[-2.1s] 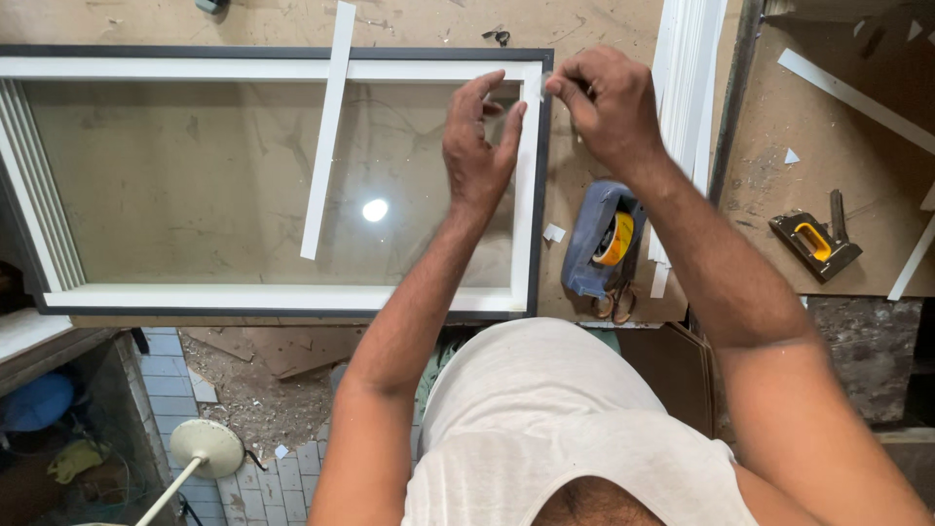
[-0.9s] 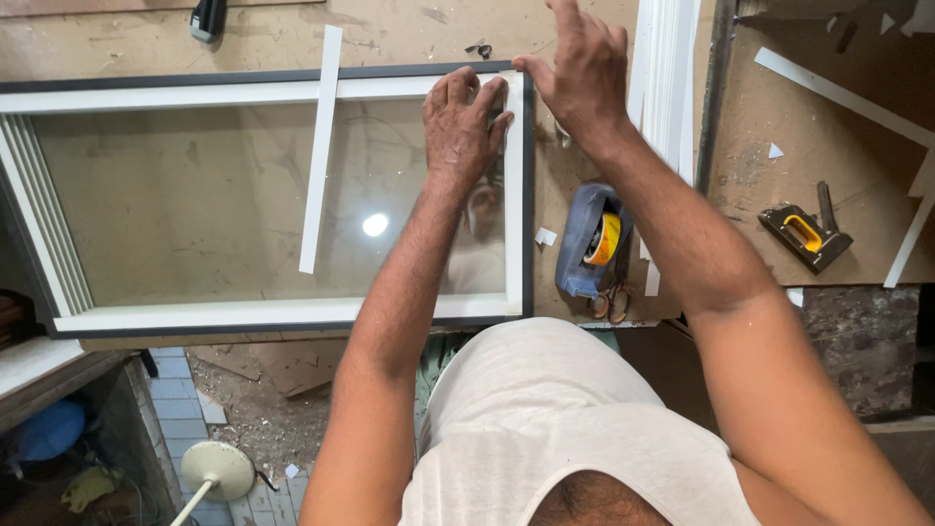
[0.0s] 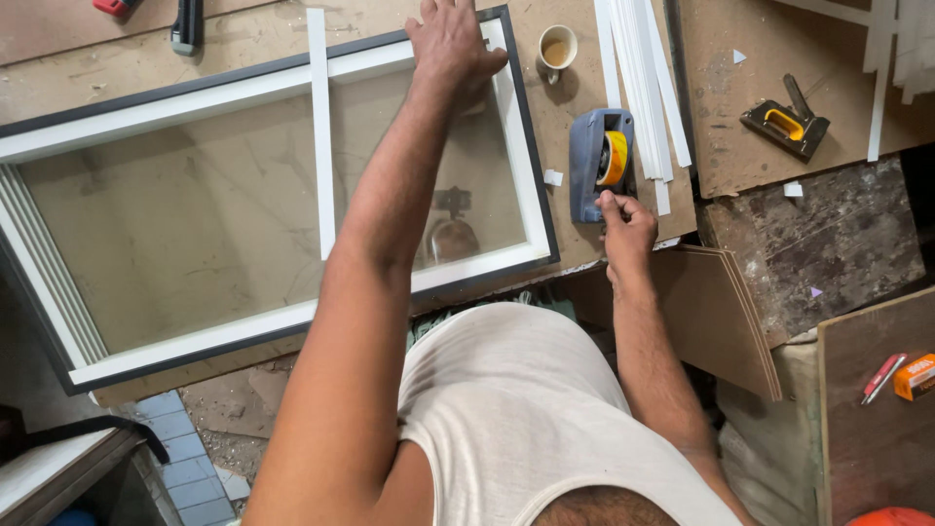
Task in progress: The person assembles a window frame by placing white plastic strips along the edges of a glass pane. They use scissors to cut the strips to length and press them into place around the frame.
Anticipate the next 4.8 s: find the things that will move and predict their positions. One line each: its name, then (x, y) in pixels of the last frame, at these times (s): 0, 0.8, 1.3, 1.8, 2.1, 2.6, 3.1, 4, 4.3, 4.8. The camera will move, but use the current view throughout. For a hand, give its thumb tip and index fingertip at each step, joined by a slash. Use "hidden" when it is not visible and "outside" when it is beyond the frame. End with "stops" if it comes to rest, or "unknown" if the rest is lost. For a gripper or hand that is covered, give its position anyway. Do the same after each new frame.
white plastic strip: (321, 134) (348, 153) (310, 171) (73, 238) (52, 250) (36, 252) (32, 251) (25, 248) (31, 245) (34, 248)
left hand: (498, 58)/outside (326, 218)/(310, 211) (295, 219)/(290, 220) (82, 294)/(68, 297) (77, 335)/(40, 293) outside unknown
right hand: (607, 195)/(600, 204) (597, 221)/(603, 225) (546, 344)/(548, 343) (376, 379)/(384, 378) (271, 421)/(285, 416) (185, 456)/(207, 449) (194, 469)/(217, 461) (89, 426)/(95, 420) (68, 393)/(79, 377) (79, 382)/(102, 366)

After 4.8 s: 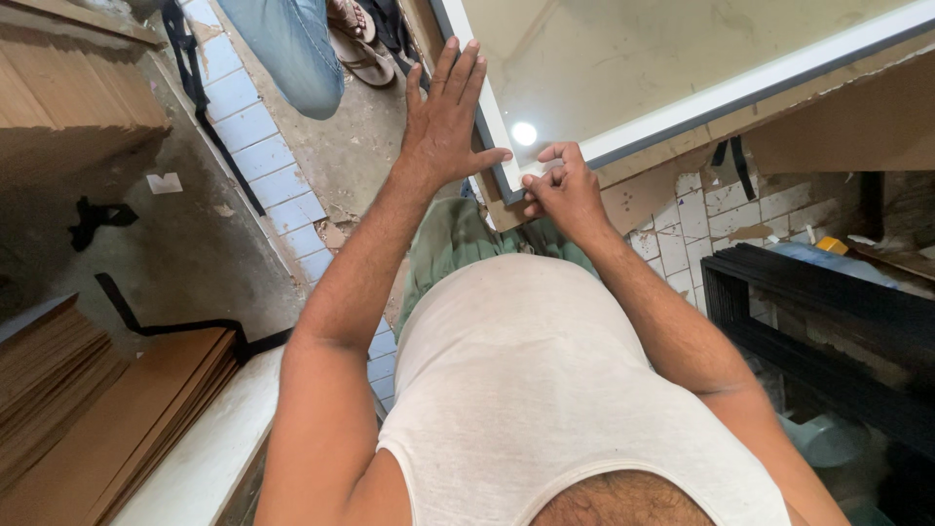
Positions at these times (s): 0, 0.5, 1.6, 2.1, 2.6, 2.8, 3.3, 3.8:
white plastic strip: (462, 32) (453, 26) (452, 53) stops
left hand: (505, 161)/(477, 60) (502, 154)/(471, 55) (537, 204)/(479, 166) (534, 185)/(501, 184) (552, 207)/(488, 243) (537, 203)/(477, 227) outside outside
right hand: (528, 177)/(544, 160) (511, 176)/(531, 155) outside outside outside outside (860, 1)/outside (570, 14)/outside

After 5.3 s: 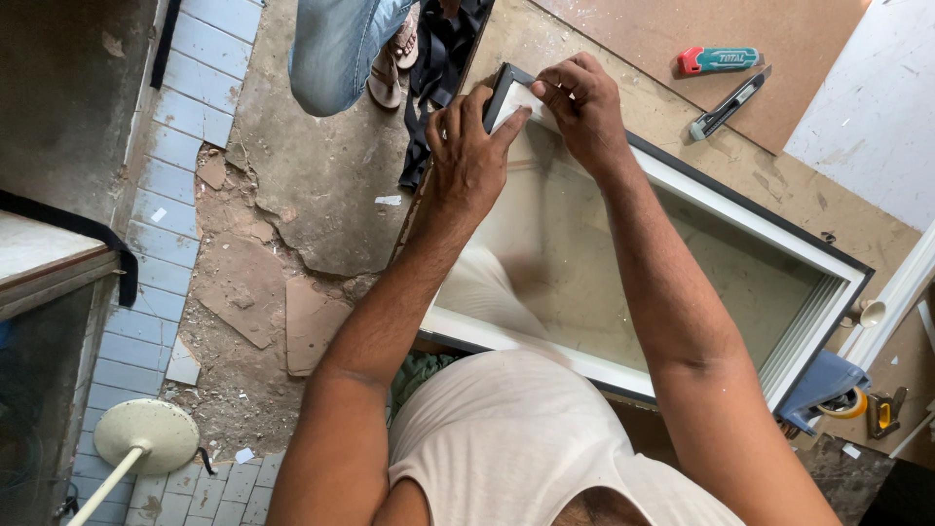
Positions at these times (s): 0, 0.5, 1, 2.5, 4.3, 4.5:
left hand: (503, 137)/(523, 112) (499, 138)/(517, 112) (505, 139)/(520, 113) (442, 329)/(415, 284) unknown
right hand: (534, 86)/(540, 85) (514, 85)/(534, 79) (518, 114)/(536, 89) (737, 435)/(785, 438) outside outside

